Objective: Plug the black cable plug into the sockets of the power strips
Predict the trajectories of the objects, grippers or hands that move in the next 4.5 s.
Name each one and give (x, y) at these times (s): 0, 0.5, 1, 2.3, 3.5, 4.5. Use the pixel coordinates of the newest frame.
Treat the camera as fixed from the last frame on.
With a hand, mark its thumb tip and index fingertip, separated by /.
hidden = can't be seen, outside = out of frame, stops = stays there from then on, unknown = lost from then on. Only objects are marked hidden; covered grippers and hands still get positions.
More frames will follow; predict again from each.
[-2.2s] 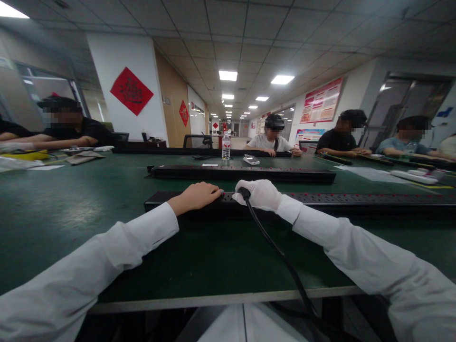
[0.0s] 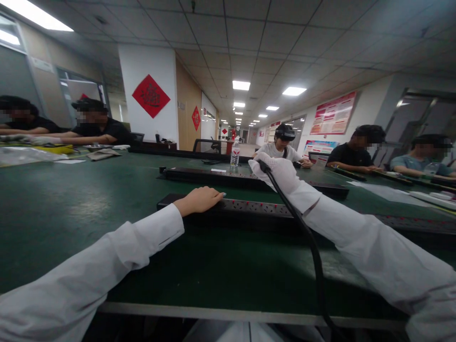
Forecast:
black cable plug: (264, 167) (240, 198) (245, 178) (238, 202) stops
right hand: (253, 160)/(258, 160) (230, 195)/(237, 192) (234, 178)/(243, 177) (230, 202)/(242, 197) stops

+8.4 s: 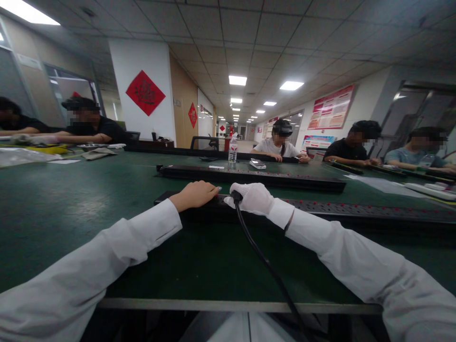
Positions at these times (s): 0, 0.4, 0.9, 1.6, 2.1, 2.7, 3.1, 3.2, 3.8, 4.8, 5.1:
black cable plug: (237, 198) (237, 198) (239, 188) (218, 193) stops
left hand: (218, 192)/(216, 193) (207, 190)/(207, 191) (205, 191)/(208, 190) (205, 190)/(207, 190) (206, 191)/(206, 192) (207, 190)/(207, 192) (207, 186)/(201, 190) stops
right hand: (227, 200)/(235, 194) (227, 199)/(235, 194) (227, 183)/(236, 183) (208, 194)/(218, 190) (209, 196)/(217, 191) (210, 199)/(216, 192) (210, 198)/(218, 191) stops

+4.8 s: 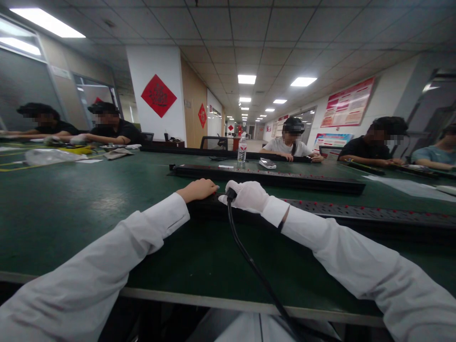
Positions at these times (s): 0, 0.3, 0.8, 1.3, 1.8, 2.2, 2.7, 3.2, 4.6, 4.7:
black cable plug: (231, 195) (231, 195) (231, 195) (231, 195) (231, 196) (231, 195) (231, 196) (231, 196) (211, 189) (211, 190)
left hand: (219, 187)/(215, 193) (218, 188)/(213, 193) (219, 187)/(214, 192) (219, 187)/(213, 193) (219, 187)/(213, 193) (219, 187)/(214, 192) (219, 188)/(215, 193) (220, 188)/(215, 193) (211, 194)/(212, 190) (212, 194)/(212, 190)
right hand: (221, 198)/(231, 190) (221, 198)/(231, 189) (221, 198)/(230, 191) (221, 198)/(230, 192) (221, 198)/(230, 190) (221, 198)/(230, 190) (221, 198)/(230, 190) (221, 197)/(229, 191) (203, 193)/(212, 185) (203, 192)/(212, 185)

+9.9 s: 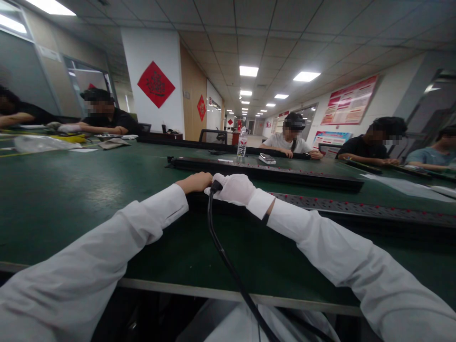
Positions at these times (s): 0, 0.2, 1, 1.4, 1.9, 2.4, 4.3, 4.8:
long black power strip: (331, 207) (331, 207) (331, 207) (331, 207) (331, 207) (331, 207) (331, 207) (309, 206)
left hand: (211, 187)/(210, 186) (211, 187)/(211, 185) (212, 188)/(211, 187) (211, 188)/(211, 186) (211, 186)/(210, 186) (217, 181)/(213, 186) (204, 192)/(206, 185) unknown

